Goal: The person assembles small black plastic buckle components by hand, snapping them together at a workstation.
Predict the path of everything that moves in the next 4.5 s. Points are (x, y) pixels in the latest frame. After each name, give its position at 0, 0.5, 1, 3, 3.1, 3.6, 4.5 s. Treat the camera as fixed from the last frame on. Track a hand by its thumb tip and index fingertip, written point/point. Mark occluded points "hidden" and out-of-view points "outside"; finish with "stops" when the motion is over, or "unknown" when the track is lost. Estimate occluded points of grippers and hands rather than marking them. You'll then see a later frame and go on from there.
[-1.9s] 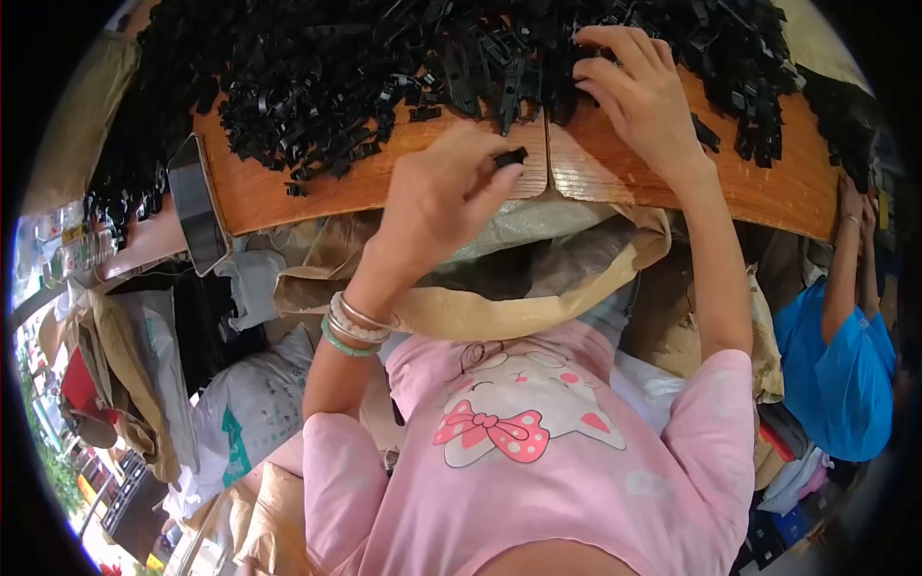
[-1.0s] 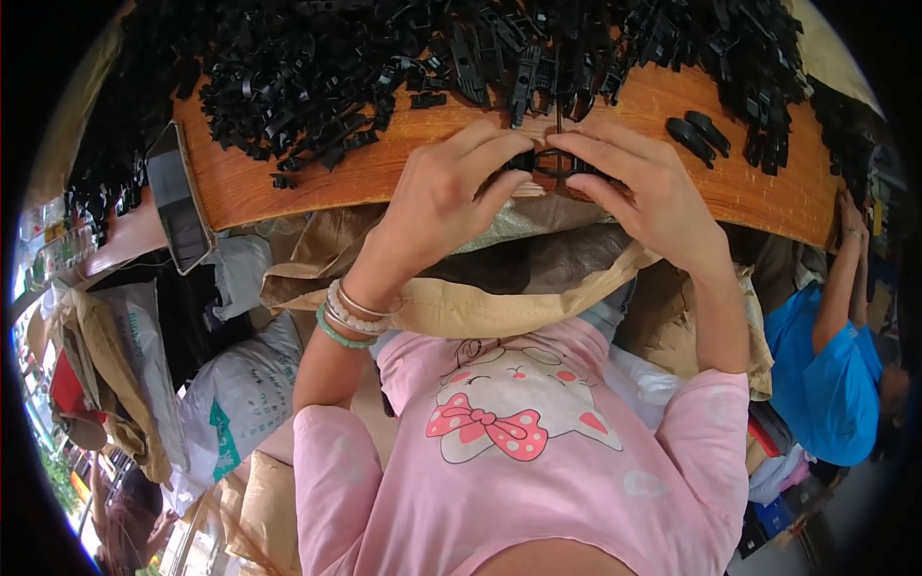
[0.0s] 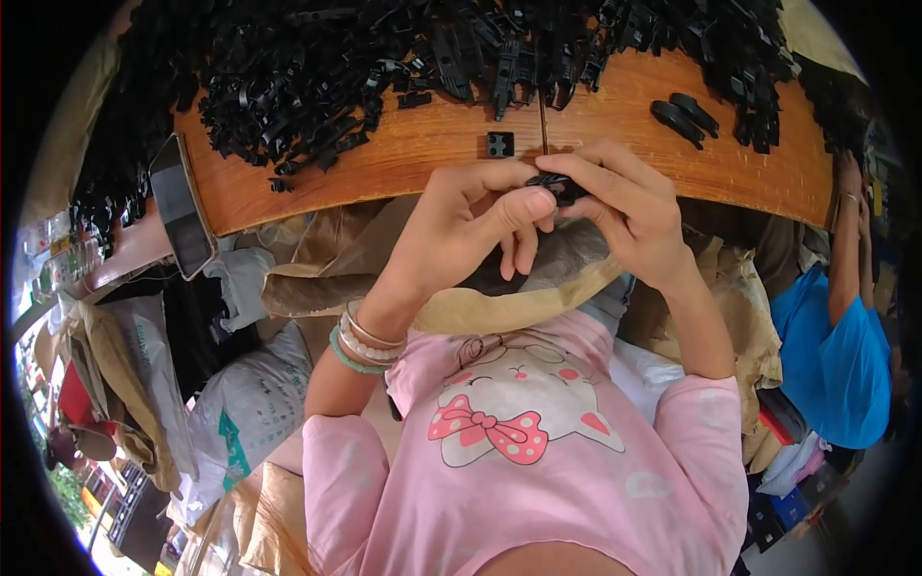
long black buckle body: (562, 189) (589, 199) (614, 152) (679, 129) stops
small black buckle insert: (540, 184) (565, 186) hidden hidden hidden hidden hidden
long black buckle body: hidden hidden hidden (548, 144) (550, 166) (571, 199) (659, 126)
small black buckle insert: hidden hidden hidden (495, 143) (510, 168) (546, 196) hidden
left hand: (548, 204)/(547, 215) (568, 194)/(568, 214) (506, 155)/(498, 155) (496, 166)/(502, 133) (488, 157)/(482, 131) (567, 202)/(571, 221) (438, 131)/(421, 115)
right hand: (570, 207)/(547, 161) (587, 221)/(577, 171) (619, 180)/(610, 143) (556, 167)/(545, 128) (564, 180)/(551, 138) (581, 220)/(563, 176) (606, 23)/(634, 27)

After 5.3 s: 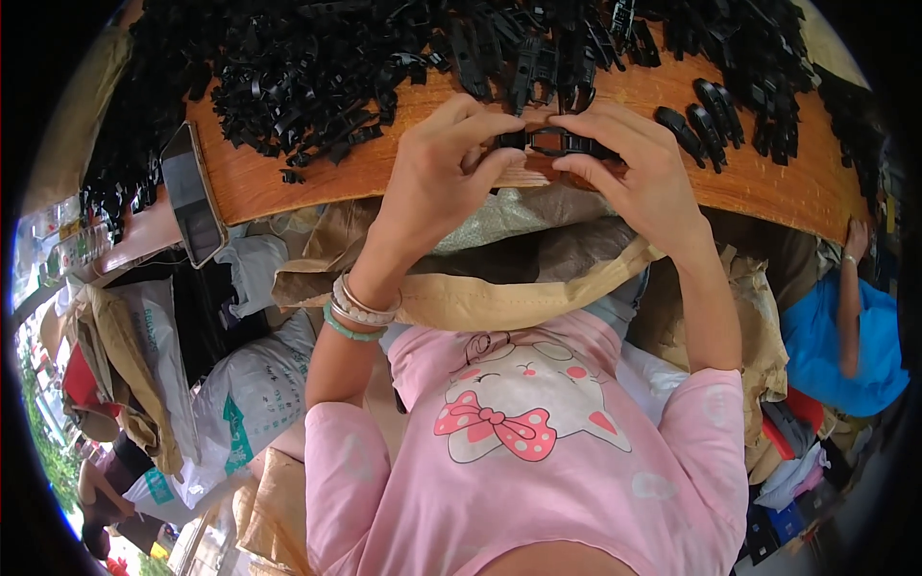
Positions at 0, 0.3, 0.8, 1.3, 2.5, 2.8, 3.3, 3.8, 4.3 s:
long black buckle body: (571, 143) (562, 143) (551, 133) (564, 187) (683, 128) stops
small black buckle insert: (510, 140) (512, 142) (509, 135) (544, 184) hidden hidden hidden hidden hidden
long black buckle body: hidden hidden hidden hidden (653, 49) (660, 46) (692, 56) (576, 152) (558, 151)
small black buckle insert: hidden hidden hidden hidden (431, 128) (422, 130) (507, 128) (522, 149) (528, 150)
left hand: (511, 156)/(514, 126) (511, 160)/(514, 132) (511, 154)/(514, 122) (557, 210)/(564, 218) (442, 146)/(427, 113) (424, 139)/(410, 123) (509, 148)/(506, 119) (521, 166)/(526, 133) (521, 166)/(529, 134)
right hand: (565, 163)/(559, 119) (559, 160)/(558, 126) (555, 159)/(556, 129) (573, 206)/(554, 162) (657, 49)/(650, 37) (656, 33)/(643, 11) (712, 61)/(689, 23) (577, 175)/(567, 131) (565, 177)/(571, 146)

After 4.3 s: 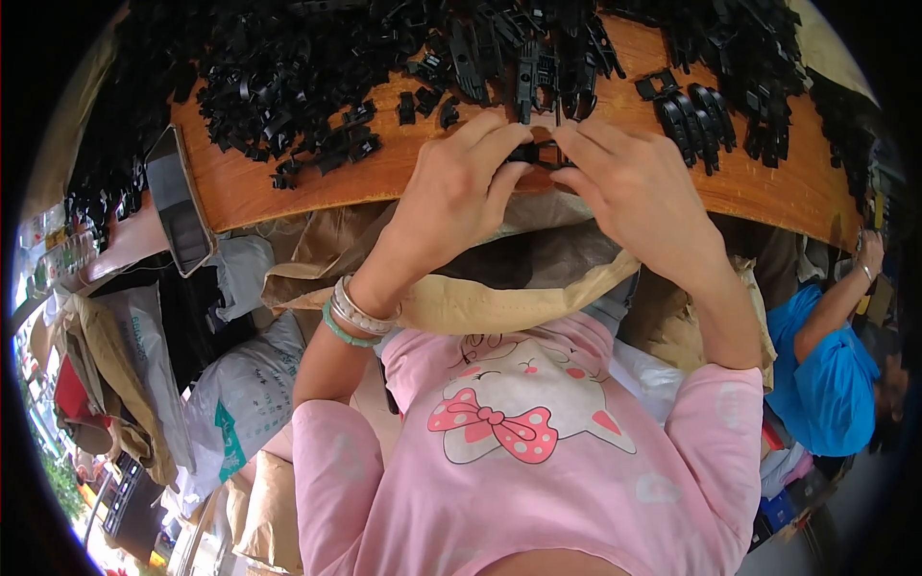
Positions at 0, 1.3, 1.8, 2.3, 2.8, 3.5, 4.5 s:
long black buckle body: (555, 154) (605, 211) (593, 176) (582, 177) (572, 199) (576, 221) hidden
small black buckle insert: (524, 153) (587, 201) (561, 176) (545, 175) hidden hidden hidden
black buckle lever with square end: (657, 85) (657, 85) (667, 102) (678, 123) (602, 207) (604, 228) hidden
left hand: (517, 169)/(526, 136) (596, 207)/(587, 232) (575, 187)/(567, 205) (551, 179)/(541, 208) (560, 198)/(557, 223) (530, 200)/(514, 188) (513, 163)/(516, 131)
right hand: (562, 180)/(568, 150) (601, 230)/(605, 187) (645, 120)/(641, 92) (683, 138)/(677, 91) (599, 227)/(597, 183) (597, 239)/(595, 199) (658, 87)/(641, 60)

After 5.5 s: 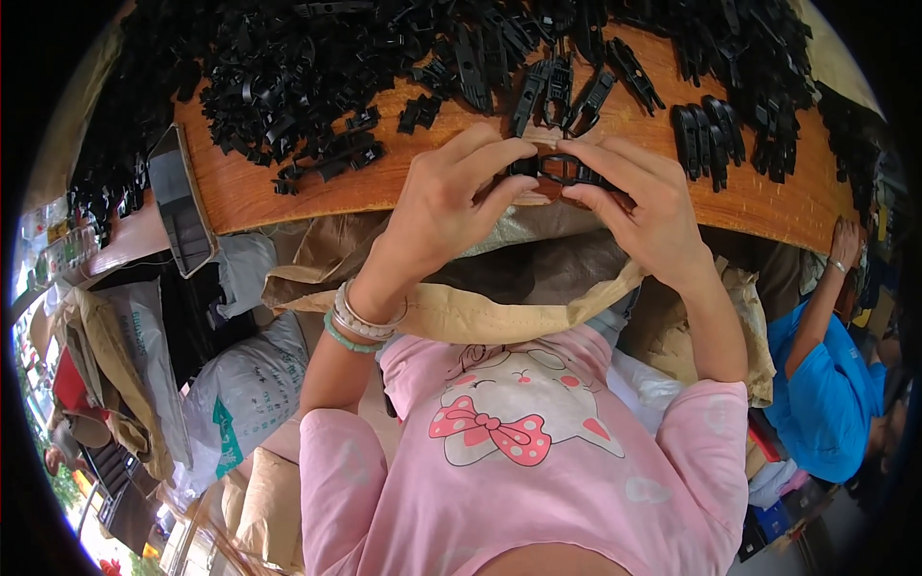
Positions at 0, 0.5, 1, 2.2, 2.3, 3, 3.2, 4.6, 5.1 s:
long black buckle body: (572, 171) (563, 164) (586, 224) (677, 148) (684, 142) (684, 142) (684, 142) hidden hidden
small black buckle insert: (523, 167) (520, 161) (565, 214) hidden hidden hidden hidden hidden hidden
long black buckle body: hidden hidden hidden (675, 131) (648, 147) (570, 166) (552, 166) (589, 212) (663, 181)
small black buckle insert: hidden hidden hidden (450, 149) (505, 159) (521, 161) (523, 165) (550, 211) hidden
left hand: (521, 184)/(524, 153) (517, 181)/(523, 148) (578, 238)/(573, 243) (441, 161)/(430, 143) (499, 177)/(496, 152) (518, 182)/(521, 149) (516, 182)/(522, 151) (565, 235)/(562, 230) (613, 190)/(605, 128)
right hand: (575, 192)/(563, 144) (565, 188)/(557, 147) (584, 236)/(573, 191) (688, 108)/(666, 60) (629, 140)/(618, 90) (571, 187)/(561, 141) (573, 188)/(559, 145) (702, 87)/(697, 74) (713, 45)/(715, 33)

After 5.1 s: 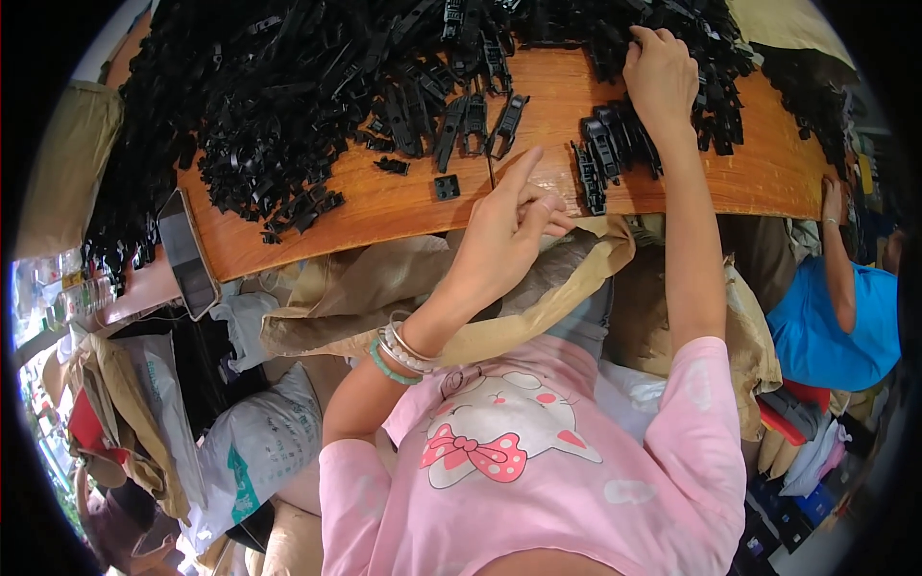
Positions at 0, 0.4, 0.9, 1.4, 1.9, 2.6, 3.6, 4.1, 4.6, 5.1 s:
long black buckle body: hidden (573, 53) (588, 83) (579, 160) (542, 161) (543, 188) (532, 177) (489, 181) (478, 177) (480, 180)
small black buckle insert: (392, 166) (392, 166) (399, 160) (225, 304) (228, 364) hidden hidden hidden hidden hidden
left hand: (547, 201)/(534, 147) (562, 226)/(563, 195) (391, 169)/(387, 157) (227, 311)/(228, 312) (231, 363)/(230, 357) (392, 213)/(386, 203) (462, 198)/(450, 180) (461, 207)/(460, 171) (458, 198)/(452, 173) (456, 194)/(450, 166)
right hand: (630, 40)/(630, 29) (565, 56)/(576, 40) (584, 86)/(584, 68) (576, 172)/(569, 97) (538, 168)/(529, 101) (539, 200)/(543, 175) (532, 196)/(536, 169) (509, 198)/(495, 165) (493, 197)/(485, 167) (496, 192)/(488, 166)

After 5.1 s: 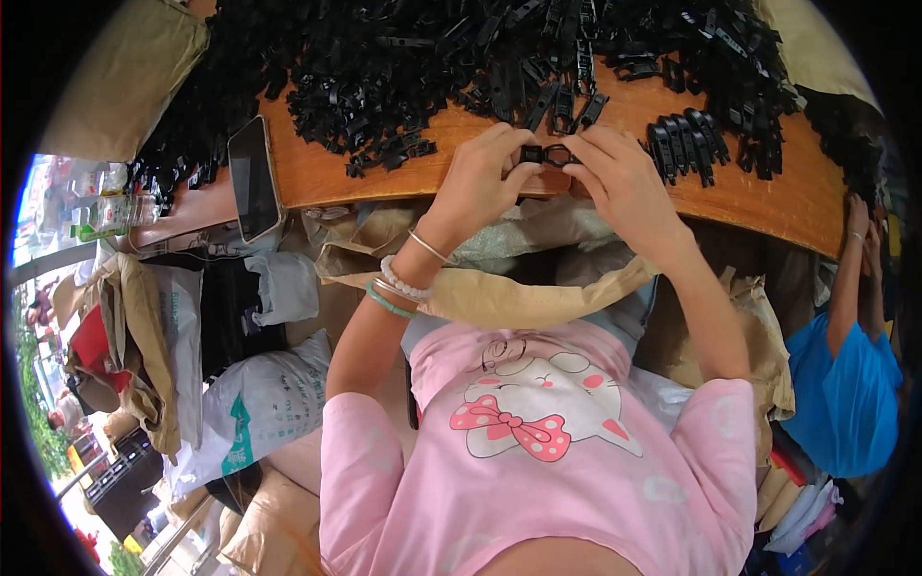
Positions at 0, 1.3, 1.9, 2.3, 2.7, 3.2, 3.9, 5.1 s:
long black buckle body: (560, 156) (571, 213) hidden hidden hidden hidden hidden hidden
small black buckle insert: (532, 154) (554, 207) hidden hidden hidden hidden hidden hidden
long black buckle body: (589, 112) (589, 112) (591, 114) (616, 103) (625, 107) (610, 137) (553, 148) (588, 198)
small black buckle insert: hidden hidden hidden hidden hidden (531, 152) (530, 158) (567, 193)
left hand: (534, 167)/(533, 140) (571, 214)/(575, 220) (439, 155)/(423, 124) (481, 149)/(468, 138) (474, 152)/(478, 138) (533, 166)/(532, 142) (528, 174)/(531, 147) (574, 201)/(578, 211)
right hand: (573, 169)/(569, 145) (586, 234)/(578, 197) (609, 122)/(592, 96) (621, 119)/(623, 91) (623, 134)/(621, 89) (607, 146)/(603, 113) (567, 169)/(564, 142) (590, 220)/(577, 181)

